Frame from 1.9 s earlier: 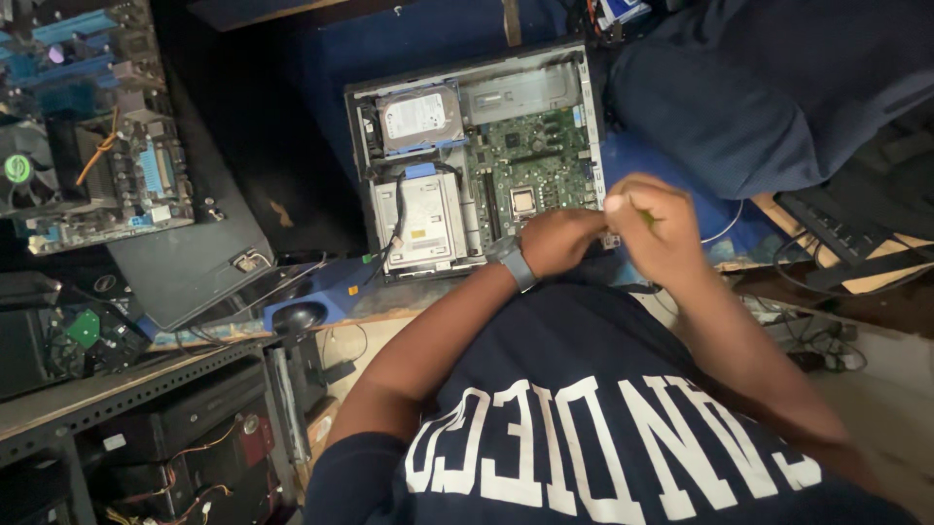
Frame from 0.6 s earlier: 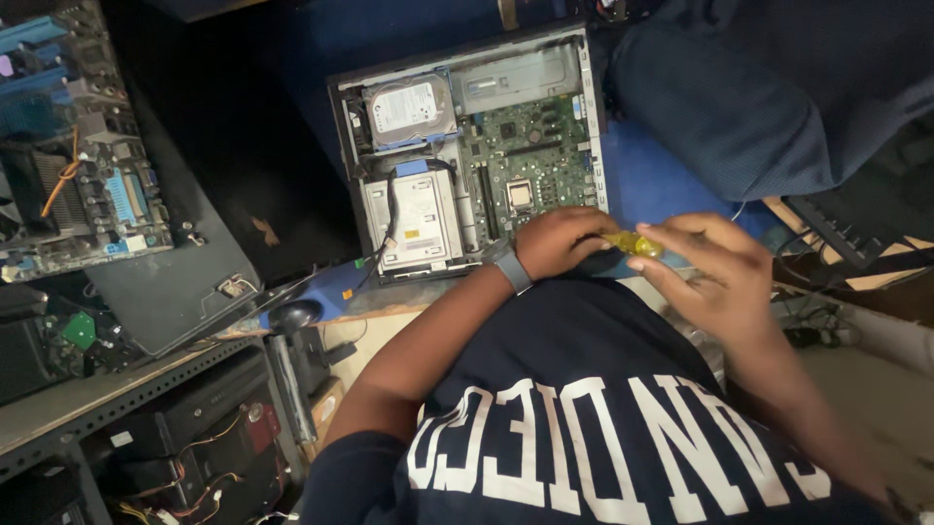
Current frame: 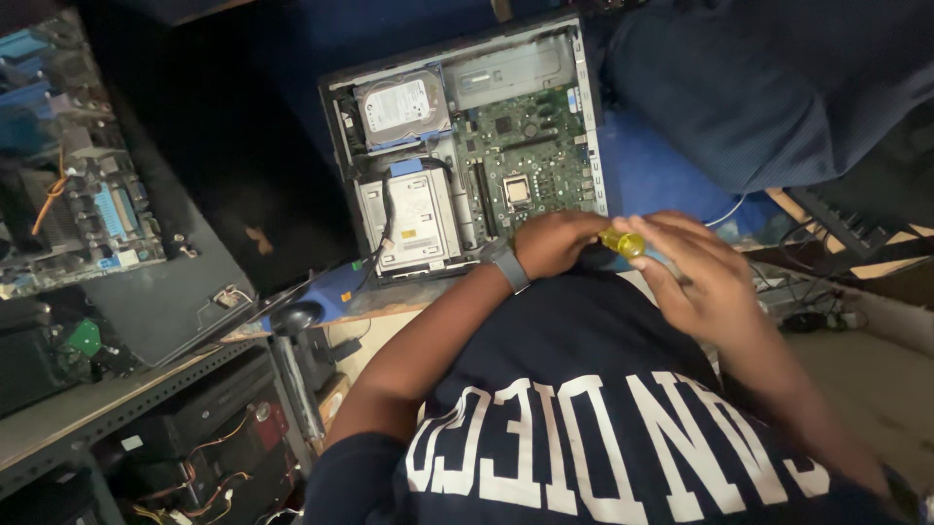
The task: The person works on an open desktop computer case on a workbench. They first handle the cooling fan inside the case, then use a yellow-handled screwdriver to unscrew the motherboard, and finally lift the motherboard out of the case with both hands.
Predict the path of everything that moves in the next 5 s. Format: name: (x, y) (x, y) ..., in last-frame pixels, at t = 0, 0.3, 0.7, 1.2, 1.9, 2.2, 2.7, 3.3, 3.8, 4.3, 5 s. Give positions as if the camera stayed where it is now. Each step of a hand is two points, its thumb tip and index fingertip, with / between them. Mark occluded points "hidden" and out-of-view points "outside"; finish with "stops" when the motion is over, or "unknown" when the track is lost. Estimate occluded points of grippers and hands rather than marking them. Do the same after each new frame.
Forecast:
yellow-handled screwdriver: (622, 242) (609, 244) (566, 249) (502, 283) (438, 267) (428, 259) (463, 262) (504, 235) (505, 233) (508, 232) (510, 253)
small silver screw: hidden hidden hidden (595, 241) (636, 224) (654, 216) (692, 200) stops
left hand: (595, 242)/(613, 231) (593, 245)/(604, 232) (575, 249)/(591, 233) (563, 269)/(562, 258) (516, 263)/(511, 252) (498, 255)/(493, 245) (486, 259)/(487, 248) (507, 248)/(502, 232) (507, 245)/(504, 227) (507, 246)/(505, 227) (519, 264)/(516, 239)
right hand: (637, 259)/(637, 214) (667, 245)/(674, 196) (679, 241)/(680, 212) (619, 235)/(597, 239) (691, 200)/(684, 199) (701, 191)/(697, 192) (547, 254)/(544, 207) (491, 260)/(480, 236) (493, 258)/(481, 233) (494, 255)/(481, 231) (485, 272)/(512, 275)

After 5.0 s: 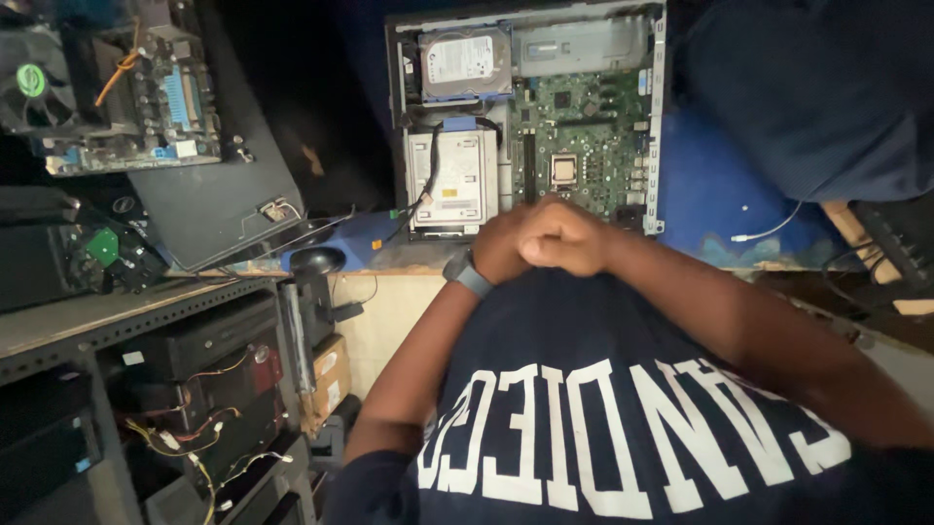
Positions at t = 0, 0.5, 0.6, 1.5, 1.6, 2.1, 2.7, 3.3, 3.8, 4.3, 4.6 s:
yellow-handled screwdriver: (546, 233) (548, 236) (549, 226) (543, 226) (543, 226) (540, 226) (505, 265) (497, 283) (470, 248) (480, 234) (528, 184)
left hand: (549, 249)/(551, 223) (550, 232)/(550, 218) (548, 230)/(549, 215) (557, 233)/(560, 214) (556, 231)/(561, 213) (542, 226)/(559, 213) (553, 249)/(554, 241) (555, 269)/(555, 260) (521, 237)/(523, 230) (521, 218)/(527, 210) (535, 181)/(553, 162)
right hand: (524, 245)/(549, 253) (562, 266)/(532, 246) (564, 269)/(533, 236) (544, 277)/(548, 243) (552, 279)/(534, 256) (631, 213)/(614, 197) (621, 203)/(604, 204) (680, 210)/(678, 207) (735, 216)/(738, 217) (720, 199)/(722, 193) (567, 209)/(571, 135)

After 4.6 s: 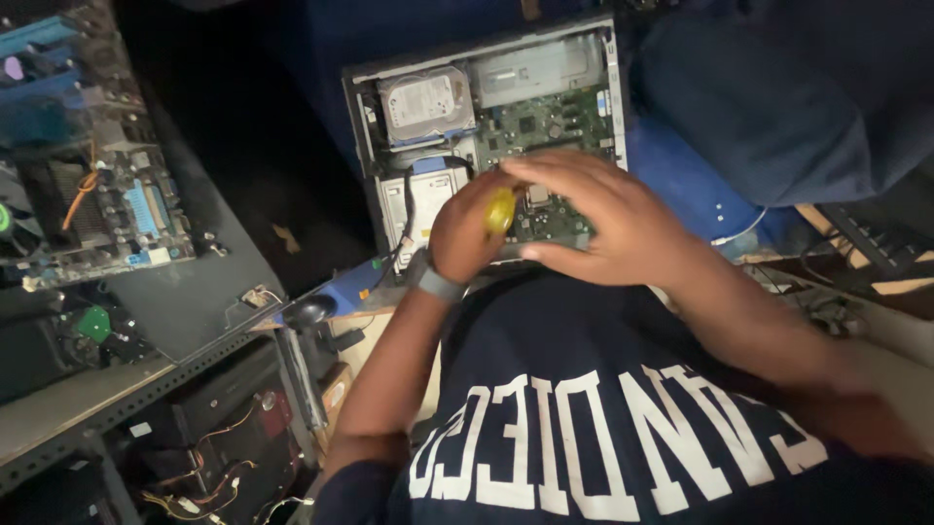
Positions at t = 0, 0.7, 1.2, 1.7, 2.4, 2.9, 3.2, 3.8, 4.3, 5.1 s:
yellow-handled screwdriver: (501, 211) (522, 137) (524, 140) (524, 140) (526, 136) (530, 123) (525, 122) (508, 129) (518, 123) (519, 109)
left hand: (507, 207)/(522, 187) (520, 159)/(527, 139) (523, 162)/(528, 145) (522, 162)/(529, 144) (520, 158)/(520, 145) (517, 162)/(526, 144) (516, 151)/(516, 144) (525, 151)/(522, 133) (535, 144)/(532, 126) (527, 138)/(525, 125)
right hand: (540, 239)/(531, 170) (518, 155)/(503, 114) (514, 159)/(500, 119) (515, 158)/(500, 121) (512, 141)/(507, 125) (493, 143)/(514, 148) (496, 133)/(518, 113) (485, 149)/(523, 126) (495, 150)/(520, 112) (530, 145)/(488, 126)

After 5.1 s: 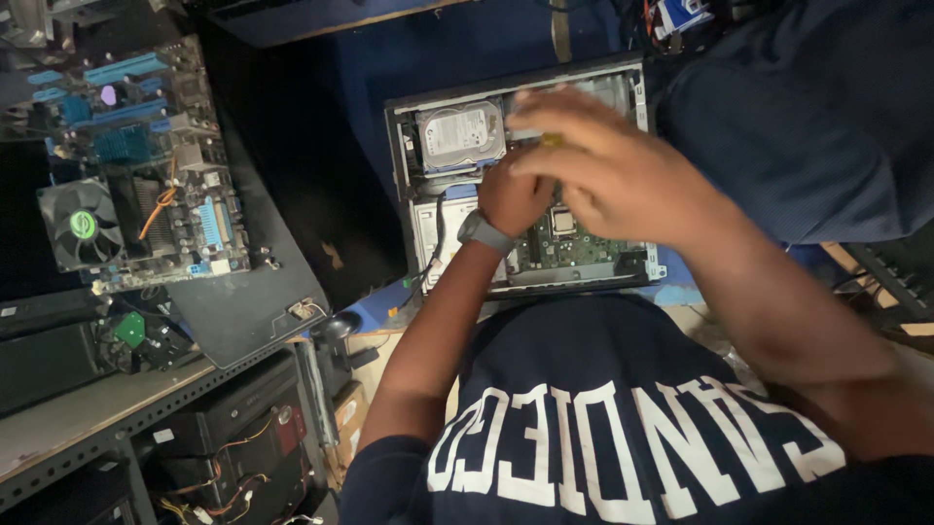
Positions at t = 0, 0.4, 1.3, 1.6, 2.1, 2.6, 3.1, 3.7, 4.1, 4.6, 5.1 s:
yellow-handled screwdriver: (550, 143) (532, 154) (466, 236) (457, 243) (422, 251) (432, 247) (525, 146) (551, 115) (553, 116) (555, 125) hidden
left hand: (553, 169)/(552, 156) (538, 177)/(542, 165) (545, 235)/(547, 223) (538, 247)/(540, 238) (496, 254)/(497, 244) (500, 243)/(500, 234) (538, 169)/(540, 149) (543, 145)/(540, 136) (545, 147)/(542, 140) (545, 152)/(543, 139) (545, 159)/(546, 150)
right hand: (565, 178)/(527, 159) (610, 197)/(605, 166) (613, 200)/(580, 212) (621, 226)/(607, 221) (717, 240)/(732, 244) (722, 231)/(731, 236) (541, 165)/(532, 99) (542, 130)/(537, 95) (540, 134)/(534, 100) (538, 144)/(524, 102) (533, 133)/(536, 151)

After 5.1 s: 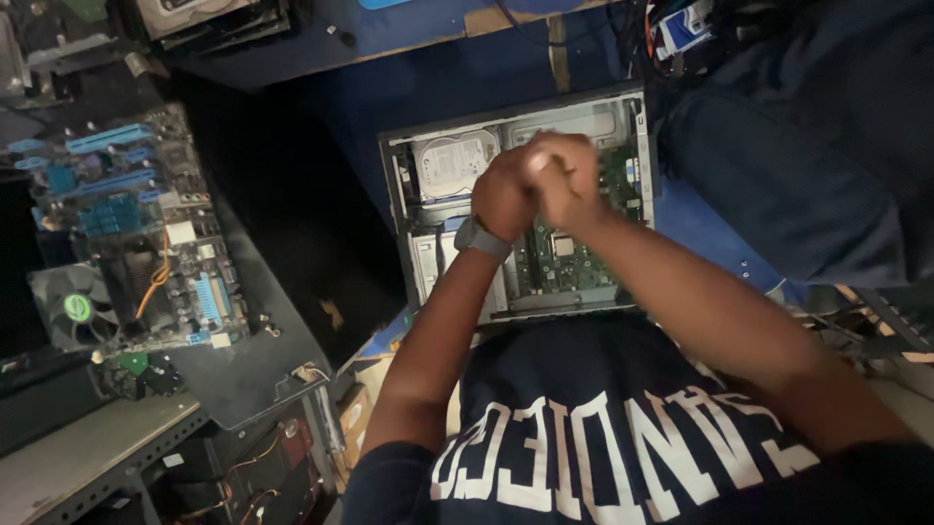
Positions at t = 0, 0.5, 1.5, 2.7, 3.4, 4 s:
yellow-handled screwdriver: hidden hidden hidden (524, 133) (449, 261) (434, 292)
left hand: (544, 173)/(545, 165) (532, 159)/(528, 155) (549, 148)/(551, 139) (536, 151)/(537, 139) (527, 259)/(529, 249) (512, 290)/(514, 279)
right hand: (532, 159)/(535, 174) (514, 153)/(544, 136) (540, 161)/(529, 143) (618, 176)/(601, 160) (611, 217)/(584, 225) (660, 259)/(651, 249)

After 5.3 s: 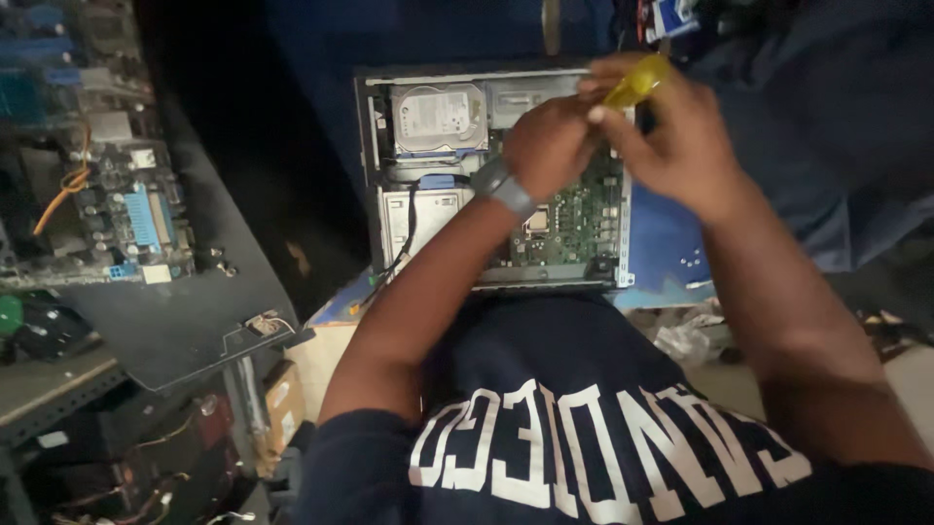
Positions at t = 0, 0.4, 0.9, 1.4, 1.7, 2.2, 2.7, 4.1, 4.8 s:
yellow-handled screwdriver: (628, 92) (690, 49) (682, 57) (684, 61) (678, 62) (673, 48) (677, 56) (658, 82) (664, 47)
left hand: (600, 130)/(599, 120) (653, 110)/(652, 102) (650, 118)/(651, 109) (652, 117)/(650, 113) (648, 115)/(647, 113) (649, 112)/(648, 105) (655, 111)/(657, 100) (650, 112)/(646, 100) (645, 109)/(640, 102)
right hand: (594, 116)/(604, 62) (649, 75)/(657, 44) (643, 80)/(651, 47) (647, 82)/(653, 50) (649, 80)/(660, 46) (714, 13)/(668, 64) (658, 30)/(667, 42) outside/(676, 59) (620, 43)/(653, 23)

